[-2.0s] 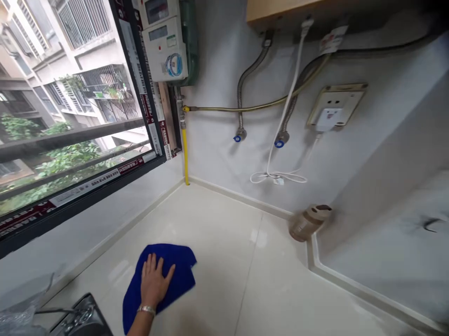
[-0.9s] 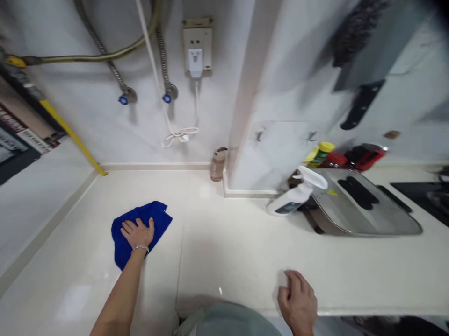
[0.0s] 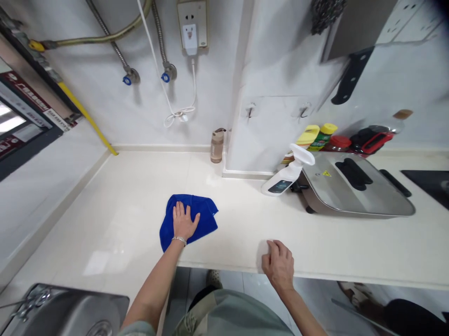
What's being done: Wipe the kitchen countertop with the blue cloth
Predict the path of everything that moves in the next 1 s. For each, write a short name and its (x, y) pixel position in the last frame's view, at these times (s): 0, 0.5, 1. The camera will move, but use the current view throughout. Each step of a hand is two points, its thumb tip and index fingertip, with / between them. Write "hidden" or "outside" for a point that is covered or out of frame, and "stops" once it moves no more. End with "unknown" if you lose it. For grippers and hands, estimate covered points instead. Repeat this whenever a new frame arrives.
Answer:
blue cloth: (187, 219) (181, 248) (192, 253)
left hand: (198, 214)/(187, 206) (196, 248)/(184, 233) (204, 269)/(206, 250)
right hand: (269, 254)/(268, 242) (272, 254)/(268, 242) (305, 273)/(297, 263)

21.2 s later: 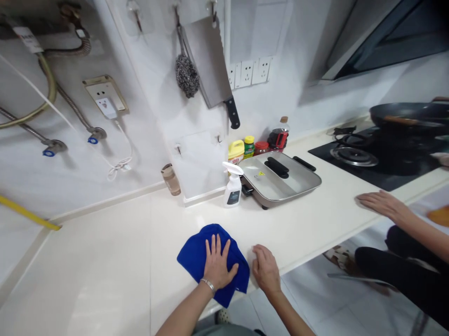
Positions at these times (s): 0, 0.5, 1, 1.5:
blue cloth: (214, 261) (215, 284) outside outside
left hand: (236, 267)/(230, 241) (243, 313)/(237, 274) outside/(179, 313) outside
right hand: (258, 260)/(253, 251) (261, 263)/(255, 253) (260, 268)/(257, 258) (260, 271)/(257, 260)

